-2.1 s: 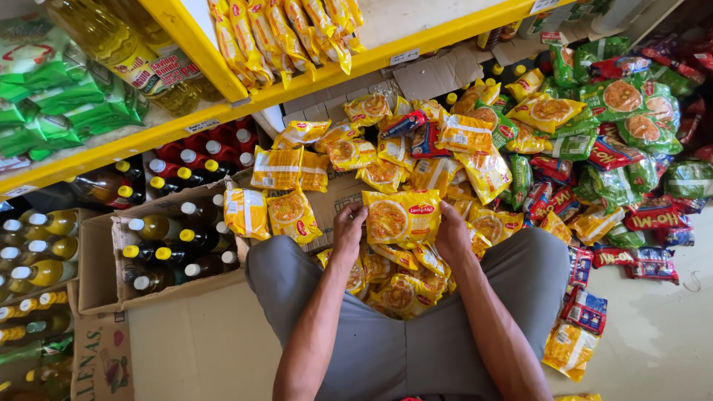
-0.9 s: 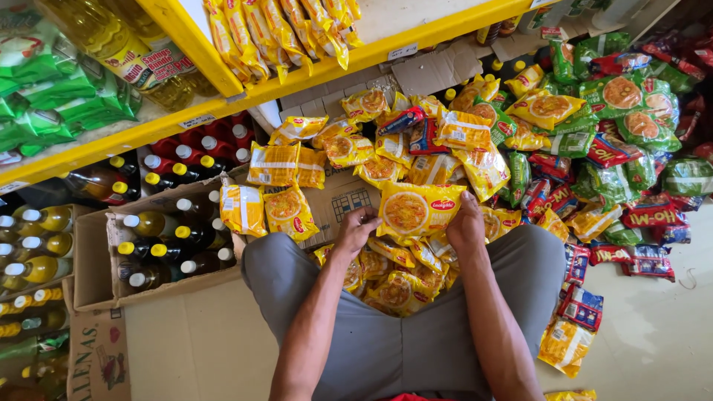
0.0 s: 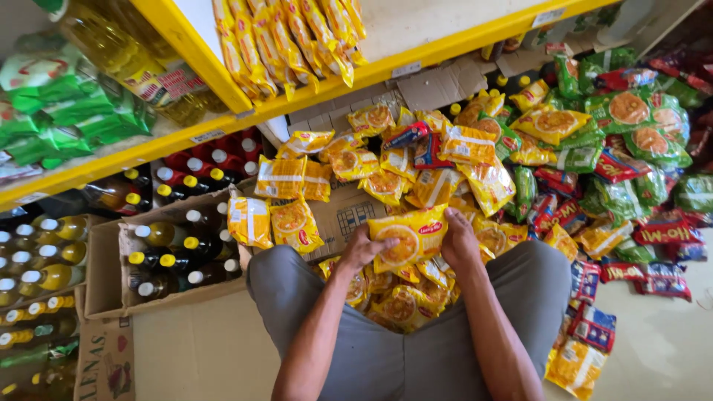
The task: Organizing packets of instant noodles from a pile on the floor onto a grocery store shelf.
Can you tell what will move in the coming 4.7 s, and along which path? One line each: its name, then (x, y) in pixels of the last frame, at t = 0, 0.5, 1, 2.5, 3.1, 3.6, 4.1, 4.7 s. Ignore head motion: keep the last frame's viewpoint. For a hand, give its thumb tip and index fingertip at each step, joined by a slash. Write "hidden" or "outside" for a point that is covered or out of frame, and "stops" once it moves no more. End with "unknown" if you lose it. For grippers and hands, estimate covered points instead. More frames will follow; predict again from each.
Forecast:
yellow instant noodle packet: (408, 238) (384, 164) (380, 30) outside outside outside stops
left hand: (397, 242)/(397, 225) (377, 177)/(372, 164) (390, 52)/(371, 49) outside outside (383, 101)/(371, 82) (388, 222)/(379, 215) (401, 267)/(393, 251)
right hand: (448, 209)/(439, 208) (409, 184)/(420, 165) (384, 98)/(396, 41) (370, 9)/outside (379, 10)/outside (394, 122)/(408, 89) (395, 224)/(407, 207) (417, 261)/(423, 232)

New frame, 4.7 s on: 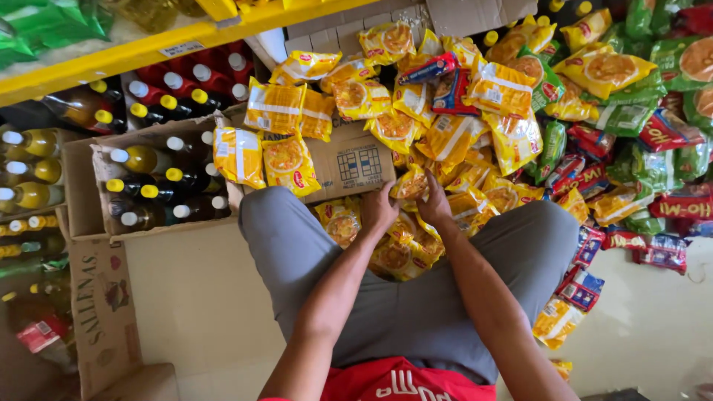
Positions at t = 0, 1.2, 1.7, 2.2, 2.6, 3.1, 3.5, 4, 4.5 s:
yellow instant noodle packet: (410, 184) (441, 189) (443, 188) (432, 189) (431, 194) (429, 206) (427, 206) (452, 198) (446, 201)
left hand: (401, 201)/(393, 184) (406, 191)/(403, 188) (398, 175)/(400, 165) (387, 175)/(387, 173) (394, 181)/(389, 186) (388, 186)/(387, 184) (383, 183)/(384, 184) (403, 204)/(402, 201) (397, 199)/(399, 197)
right hand: (418, 196)/(429, 166) (450, 207)/(450, 186) (468, 191)/(461, 176) (477, 184)/(464, 178) (480, 185)/(465, 179) (467, 192)/(460, 189) (472, 191)/(463, 184) (498, 186)/(489, 180) (494, 187)/(486, 185)

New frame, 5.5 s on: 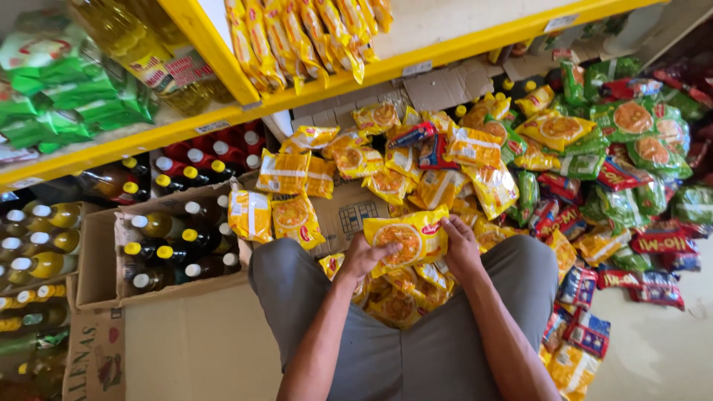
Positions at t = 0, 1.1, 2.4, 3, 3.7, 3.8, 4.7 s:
yellow instant noodle packet: (407, 239) outside outside (417, 30) stops
yellow instant noodle packet: (389, 185) (389, 185) (389, 185) (389, 185) (389, 185) (389, 185) (397, 199)
left hand: (400, 248)/(400, 231) (424, 6)/(411, 0) outside (415, 50)/(405, 21) (400, 218)/(394, 215) (396, 218)/(391, 217) (387, 206)/(385, 203)
right hand: (445, 220)/(439, 218) (402, 35)/outside outside (420, 58)/(434, 28) (409, 226)/(415, 218) (412, 226)/(416, 219) (405, 214)/(405, 208)

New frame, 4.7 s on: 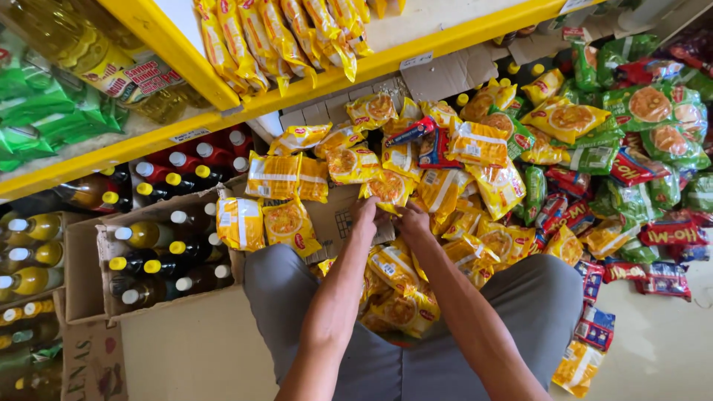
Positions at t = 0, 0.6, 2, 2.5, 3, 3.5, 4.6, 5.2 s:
yellow instant noodle packet: (388, 190) (403, 209) (407, 215) (401, 219) (407, 216) (407, 217) (392, 83) outside
left hand: (379, 196)/(377, 193) (383, 206)/(382, 197) (373, 208)/(372, 199) (366, 208)/(367, 198) (367, 208)/(366, 198) (367, 204)/(367, 203) (383, 107)/(373, 104) outside
right hand: (397, 205)/(398, 198) (414, 213)/(412, 212) (443, 204)/(439, 202) (441, 204)/(436, 202) (453, 200)/(447, 200) (449, 200)/(444, 198) (432, 91)/(433, 77) (385, 39)/outside

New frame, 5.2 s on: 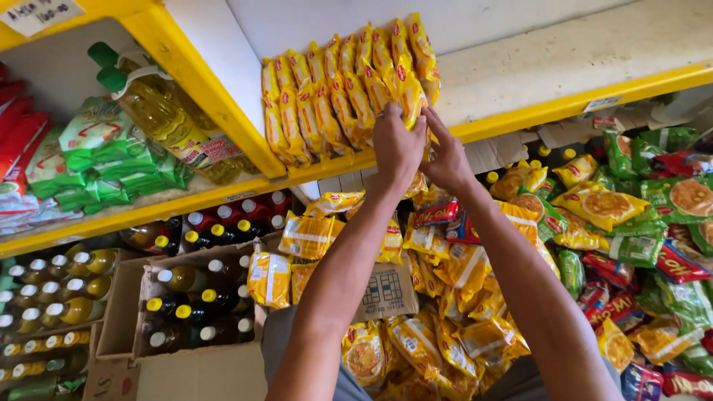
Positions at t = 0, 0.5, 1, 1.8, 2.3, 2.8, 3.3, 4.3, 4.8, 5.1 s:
yellow instant noodle packet: (410, 100) (403, 89) (398, 90) (378, 146) stops
yellow instant noodle packet: (302, 281) (302, 281) (302, 281) (302, 281) (302, 281) (299, 299) (333, 308) (357, 312) (367, 321) (370, 323)
left hand: (423, 116)/(401, 111) (420, 113)/(407, 91) (415, 117)/(402, 95) (425, 183)/(416, 165) (364, 275)/(355, 263) (303, 300)/(279, 295) (336, 290)/(334, 290) (342, 299)/(341, 280) (336, 297)/(333, 284) (345, 298)/(346, 298)
right hand: (407, 159)/(423, 105) (411, 136)/(414, 107) (411, 138)/(412, 111) (429, 196)/(429, 178) (378, 289)/(378, 273) (327, 298)/(337, 284) (351, 295)/(357, 288) (399, 317)/(394, 305) (419, 297)/(410, 298) (424, 294)/(417, 294)

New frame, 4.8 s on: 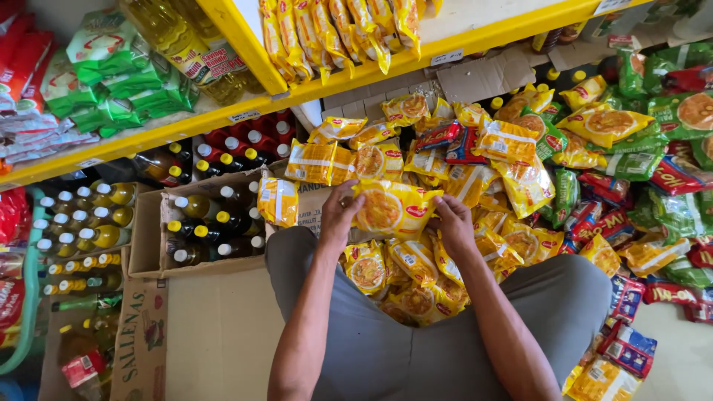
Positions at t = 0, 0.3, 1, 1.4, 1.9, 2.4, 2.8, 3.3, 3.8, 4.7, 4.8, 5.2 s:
yellow instant noodle packet: (433, 7) (433, 7) (433, 7) (433, 7) (433, 7) (433, 7) (433, 7) (433, 7) (433, 7) outside outside outside
yellow instant noodle packet: (394, 208) (398, 208) (398, 195) (420, 97) outside outside outside outside outside outside outside outside
left hand: (361, 198)/(357, 188) (370, 197)/(371, 198) (391, 212)/(390, 199) (420, 124)/(415, 112) (453, 22)/outside (448, 14)/outside (444, 27)/outside (448, 32)/outside (442, 41)/outside (428, 30)/outside stops
right hand: (438, 198)/(429, 199) (442, 196)/(435, 196) (444, 192)/(450, 179) (417, 159)/(438, 113) (439, 45)/(455, 1) (436, 30)/outside (447, 42)/outside (425, 55)/(442, 5) (436, 45)/(444, 13) outside outside outside

